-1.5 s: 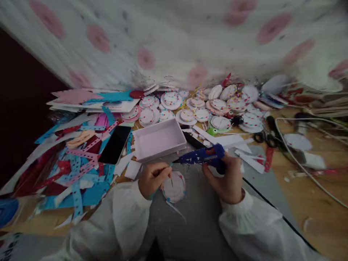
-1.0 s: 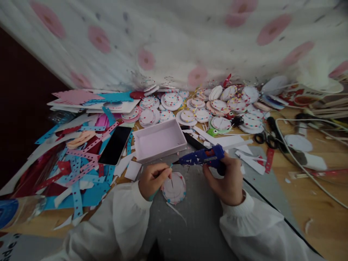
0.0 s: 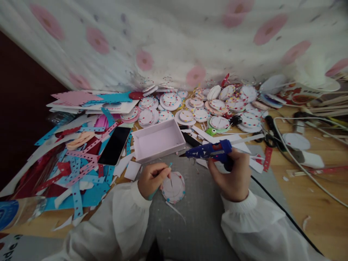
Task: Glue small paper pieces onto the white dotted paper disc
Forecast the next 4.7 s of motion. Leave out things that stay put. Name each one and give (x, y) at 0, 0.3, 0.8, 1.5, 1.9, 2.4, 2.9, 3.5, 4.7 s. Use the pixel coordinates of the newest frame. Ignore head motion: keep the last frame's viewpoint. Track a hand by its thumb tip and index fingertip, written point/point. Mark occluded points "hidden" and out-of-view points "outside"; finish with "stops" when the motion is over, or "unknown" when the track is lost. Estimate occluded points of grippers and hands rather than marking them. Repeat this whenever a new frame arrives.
blue hot glue gun: (215, 151) (226, 142) (228, 146) stops
teal tweezers: (162, 178) (161, 178) (159, 179) (171, 169) (175, 165) (176, 165) (183, 175) (206, 166) (193, 167)
left hand: (170, 169)/(168, 179) (170, 167)/(168, 179) (164, 159)/(166, 169) (170, 163)/(177, 167) (174, 168)/(182, 166) (174, 168)/(180, 165) (175, 169)/(180, 165) (170, 171)/(170, 172) (172, 174)/(172, 169)
right hand: (209, 158)/(223, 151) (221, 148)/(235, 146) (185, 187)/(178, 185) (175, 184)/(165, 178) (180, 182)/(173, 175) (183, 179)/(174, 173) (186, 183)/(175, 172) (204, 170)/(197, 164) (197, 162)/(194, 165)

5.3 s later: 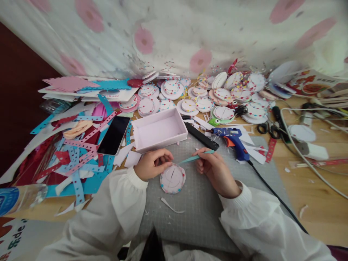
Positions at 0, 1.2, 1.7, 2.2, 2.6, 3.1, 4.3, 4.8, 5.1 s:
teal tweezers: (195, 157) (197, 157) (196, 160) (202, 159) (211, 152) (205, 156) (197, 162) (196, 163) (194, 165)
right hand: (198, 153)/(196, 155) (198, 153)/(196, 156) (196, 157)/(193, 159) (202, 158)/(198, 158) (201, 153)/(204, 151) (198, 159)/(194, 157) (192, 164)/(189, 163) (191, 166)/(189, 165) (190, 167)/(187, 166)

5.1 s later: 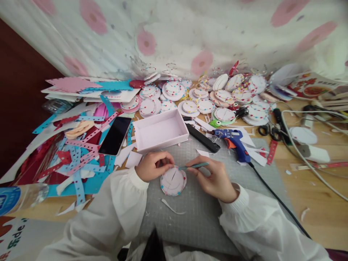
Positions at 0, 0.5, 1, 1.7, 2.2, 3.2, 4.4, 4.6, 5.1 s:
teal tweezers: (196, 166) (213, 149) (215, 150) (204, 153) (187, 141) (181, 146) (200, 156) stops
pale pink shallow box: (160, 131) (160, 131) (160, 131) (162, 139) (162, 138) (162, 138) (160, 133) stops
left hand: (173, 166)/(173, 164) (173, 166)/(173, 164) (164, 153)/(163, 136) (167, 166)/(171, 154) (166, 165)/(171, 152) (166, 165)/(171, 152) (172, 158)/(174, 156) stops
right hand: (191, 168)/(188, 167) (207, 149)/(206, 148) (208, 149)/(212, 147) (192, 151)/(190, 150) (182, 142)/(180, 141) (178, 146)/(175, 148) (195, 156)/(197, 155) (192, 157)/(194, 157) (195, 155)/(197, 156)

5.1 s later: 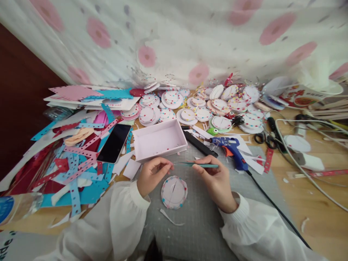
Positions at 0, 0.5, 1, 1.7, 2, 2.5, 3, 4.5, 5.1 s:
blue hot glue gun: (230, 145) (230, 145) (230, 145) (230, 145) (230, 145) (230, 145) (230, 145) (212, 150) (212, 149)
teal tweezers: (200, 165) (203, 162) (213, 162) (221, 162) (223, 161) (197, 169) (177, 173) (169, 185) (169, 185)
white dotted paper disc with a slit: (174, 192) (174, 192) (174, 192) (179, 182) (179, 181) (179, 185) stops
left hand: (171, 165)/(172, 166) (171, 166)/(172, 167) (166, 167)/(168, 167) (178, 195)/(183, 169) (179, 195)/(182, 170) (192, 164)/(196, 175) (175, 157)/(177, 165) (179, 173)/(169, 179) (180, 173)/(169, 179)
right hand: (193, 164)/(196, 164) (198, 162)/(200, 162) (206, 161)/(208, 161) (214, 160)/(215, 159) (216, 159)/(217, 159) (207, 181)/(204, 182) (224, 163)/(225, 155) (209, 161)/(222, 155) (210, 162)/(222, 156)

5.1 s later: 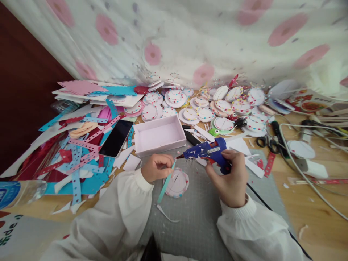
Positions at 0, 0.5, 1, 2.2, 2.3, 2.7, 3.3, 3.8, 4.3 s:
blue hot glue gun: (212, 149) (220, 144) (231, 144) (233, 146) stops
teal tweezers: (166, 181) (167, 181) (169, 181) (199, 160) stops
left hand: (178, 170)/(167, 176) (178, 170)/(166, 175) (177, 168)/(168, 175) (171, 170)/(172, 171) stops
right hand: (209, 161)/(221, 157) (215, 156)/(229, 150) (229, 150)/(237, 145) (194, 163)/(194, 161) stops

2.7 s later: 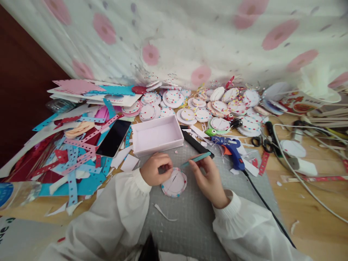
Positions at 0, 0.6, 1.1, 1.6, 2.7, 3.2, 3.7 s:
teal tweezers: (196, 159) (197, 159) (196, 159) (196, 160) (215, 160) (176, 151) (179, 151)
pale pink shallow box: (157, 136) (157, 136) (157, 136) (157, 136) (158, 142) (158, 145) (158, 145)
left hand: (171, 169)/(170, 172) (171, 169)/(170, 173) (172, 169)/(170, 173) (172, 169)/(170, 173) (156, 159)/(159, 162) (157, 163)/(159, 166) (156, 162)/(159, 166)
right hand: (190, 162)/(191, 161) (191, 162)/(191, 161) (190, 162)/(191, 161) (190, 163)/(190, 161) (206, 158)/(214, 157) (176, 152)/(172, 154) (176, 151)/(174, 153)

